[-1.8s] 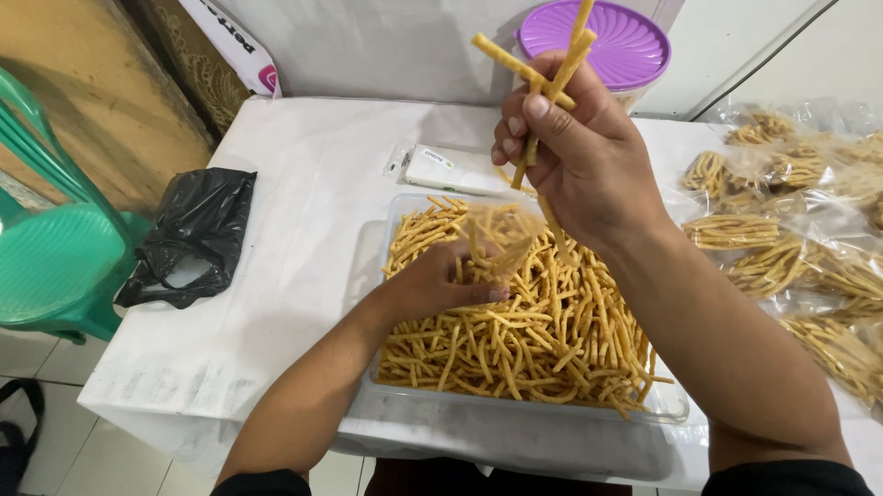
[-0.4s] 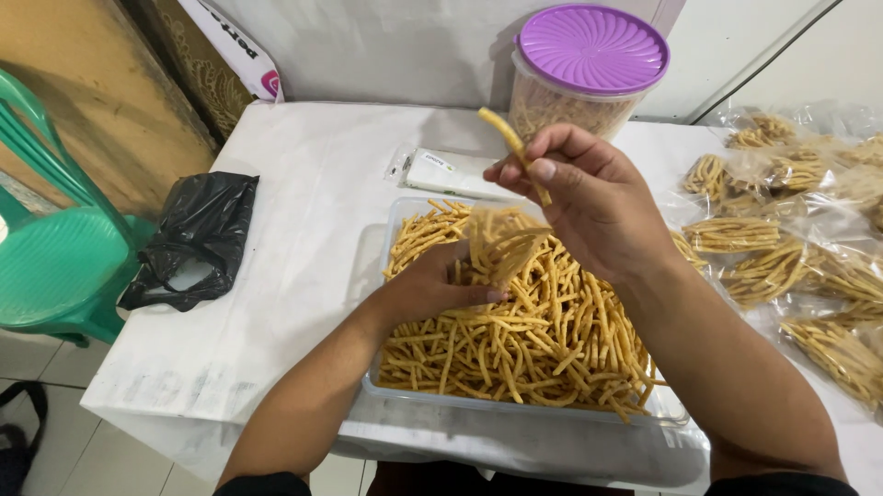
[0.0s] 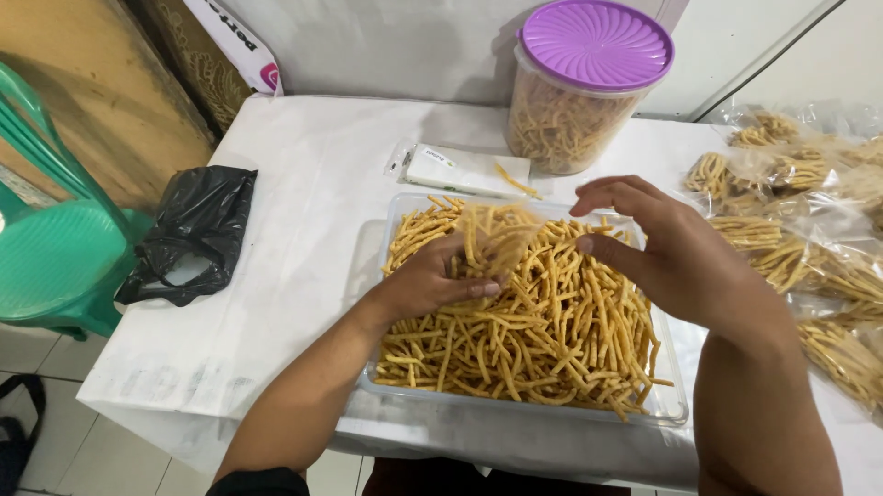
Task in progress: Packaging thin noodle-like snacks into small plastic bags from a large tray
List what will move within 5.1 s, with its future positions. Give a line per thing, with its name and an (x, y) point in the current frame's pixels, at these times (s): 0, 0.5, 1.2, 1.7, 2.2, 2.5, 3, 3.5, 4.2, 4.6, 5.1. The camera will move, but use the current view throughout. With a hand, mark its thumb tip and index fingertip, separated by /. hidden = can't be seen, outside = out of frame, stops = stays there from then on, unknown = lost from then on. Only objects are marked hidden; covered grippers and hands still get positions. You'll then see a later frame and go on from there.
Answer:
clear plastic bag filled with snack sticks: (497, 244) (486, 253) (510, 252) (516, 281) (542, 265) (530, 274) (509, 276) (510, 272) (521, 261) (534, 261) (536, 265)
left hand: (495, 288)/(502, 253) (495, 276)/(506, 272) (498, 298)/(506, 261) (501, 313)/(514, 275) (496, 301)/(521, 264) (496, 307)/(518, 265) (494, 305)/(515, 265) (497, 307)/(514, 273) (498, 301)/(510, 267) (496, 298)/(513, 253) (497, 298)/(513, 258)
right hand: (584, 248)/(574, 217) (511, 252)/(498, 220) (550, 227)/(553, 232) (538, 267)/(526, 255) (600, 238)/(595, 241) (569, 246)/(557, 245) (517, 245)/(520, 238) (519, 275)/(509, 276) (565, 232)/(556, 229) (602, 209)/(605, 190) (603, 242)/(593, 234)

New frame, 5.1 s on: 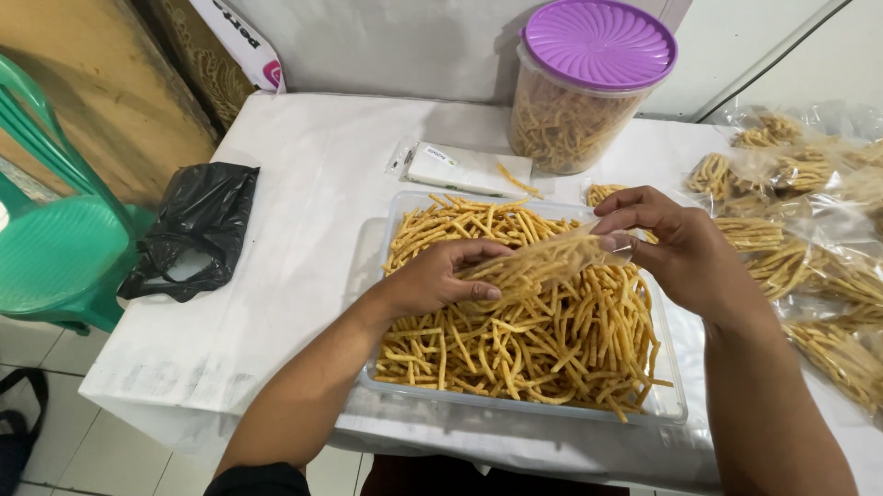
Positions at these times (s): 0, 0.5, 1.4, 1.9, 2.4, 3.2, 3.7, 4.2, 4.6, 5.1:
clear plastic bag filled with snack sticks: (538, 265) (527, 274) (523, 266) (518, 269) (503, 241) (553, 259) (554, 273) (555, 277) (560, 279) (600, 279)
left hand: (499, 297)/(516, 257) (502, 297)/(516, 254) (503, 292)/(516, 248) (501, 296)/(514, 251) (495, 286)/(507, 261) (571, 278)/(576, 243) (572, 291)/(579, 262) (572, 292)/(583, 258) (572, 297)/(580, 248) (575, 306)/(580, 289)
right hand: (606, 242)/(596, 234) (543, 262)/(540, 249) (551, 243)/(545, 236) (535, 242)/(516, 245) (540, 245)/(537, 246) (595, 257)/(591, 230) (585, 266)/(577, 252) (581, 269)/(554, 245) (591, 250)/(591, 253) (644, 271)/(605, 259)

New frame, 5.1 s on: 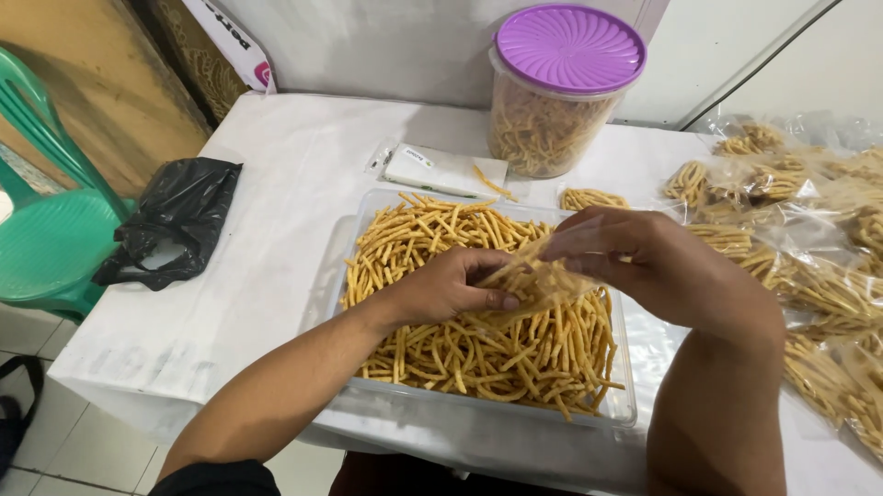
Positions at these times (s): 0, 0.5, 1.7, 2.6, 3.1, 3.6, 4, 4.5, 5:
clear plastic bag filled with snack sticks: (535, 278) (534, 266) (526, 253) (502, 274) (501, 270) (504, 271) (515, 263) (536, 266) (438, 207)
left hand: (516, 305)/(525, 289) (509, 307)/(527, 264) (509, 296)/(520, 263) (511, 298)/(523, 276) (506, 293)/(523, 256) (518, 302)/(525, 276) (514, 294)/(527, 257) (502, 308)/(528, 266) (442, 247)/(442, 206)
right hand: (568, 269)/(534, 258) (566, 237)/(558, 238) (533, 214)/(537, 205) (511, 281)/(498, 250) (531, 269)/(523, 259) (528, 267)/(510, 254) (545, 275)/(539, 265) (600, 234)/(611, 251) (562, 283)/(576, 284)

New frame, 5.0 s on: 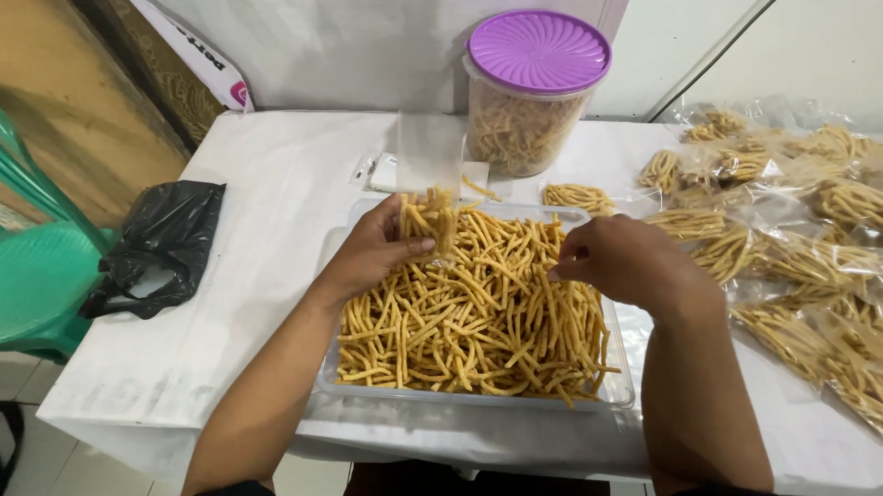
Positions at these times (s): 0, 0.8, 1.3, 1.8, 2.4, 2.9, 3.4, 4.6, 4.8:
clear plastic bag filled with snack sticks: (428, 209) (416, 214) (423, 219) (432, 224) (456, 229) (449, 230) (453, 240) (448, 254) (454, 255)
few long yellow snack sticks: hidden hidden hidden (523, 239) (550, 156) (507, 180) (485, 230) hidden hidden
left hand: (435, 248)/(431, 208) (423, 256)/(421, 224) (426, 260)/(421, 231) (426, 268)/(428, 236) (426, 272)/(435, 236) (421, 269)/(437, 227) (423, 271)/(440, 235) (421, 264)/(440, 240) (424, 290)/(442, 240)
right hand: (554, 273)/(567, 273) (525, 285)/(546, 292) (527, 288)/(545, 290) (521, 231)/(527, 245) (569, 134)/(589, 130) (516, 163)/(530, 149) (526, 188)/(509, 186) (501, 242)/(477, 236) (525, 207)/(509, 204)

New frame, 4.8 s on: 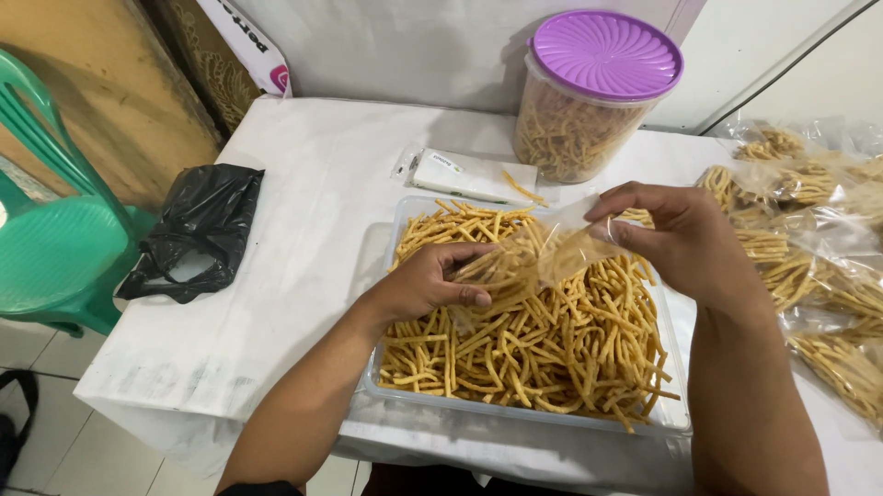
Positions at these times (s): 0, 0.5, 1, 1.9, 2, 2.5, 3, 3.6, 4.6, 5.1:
clear plastic bag filled with snack sticks: (521, 266) (527, 263) (508, 267) (476, 278) (475, 276) (468, 278) (461, 274) (488, 263) (765, 224) (746, 222)
left hand: (489, 300)/(502, 247) (490, 294)/(506, 255) (491, 314)/(509, 274) (489, 296)/(498, 266) (484, 285)/(499, 260) (481, 269)/(496, 254) (465, 242)/(479, 236) (443, 220)/(475, 214) (429, 211)/(448, 212) (432, 212)/(450, 216)
right hand: (606, 222)/(589, 218) (574, 230)/(579, 221) (593, 196)/(507, 228) (489, 271)/(489, 276) (504, 270)/(511, 256) (496, 266)/(506, 265) (481, 249)/(495, 242) (505, 240)/(517, 239) (823, 241)/(821, 255) outside

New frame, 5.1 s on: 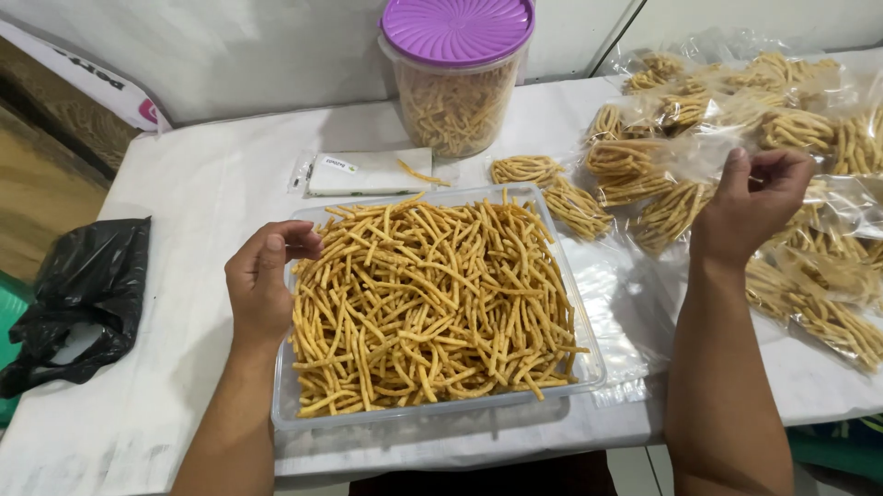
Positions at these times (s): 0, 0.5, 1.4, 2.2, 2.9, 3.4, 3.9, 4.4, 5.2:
empty clear plastic bag: hidden hidden (618, 309) (482, 255) (454, 265) (439, 314) (444, 315) (335, 243) (288, 208)
left hand: (274, 234)/(310, 229) (289, 238)/(315, 232) (297, 244)/(322, 238) (416, 291)/(441, 221) (443, 248)/(435, 211) (434, 264)/(429, 231) (410, 313)/(398, 300) (243, 207)/(250, 213) (307, 264)/(299, 260)
right hand: (743, 150)/(757, 164) (635, 262)/(633, 260) (631, 286)/(634, 295) (521, 237)/(527, 225) (477, 220)/(488, 219) (462, 249)/(457, 246) (473, 268)/(496, 273) (512, 229)/(483, 168) (395, 270)/(400, 200)

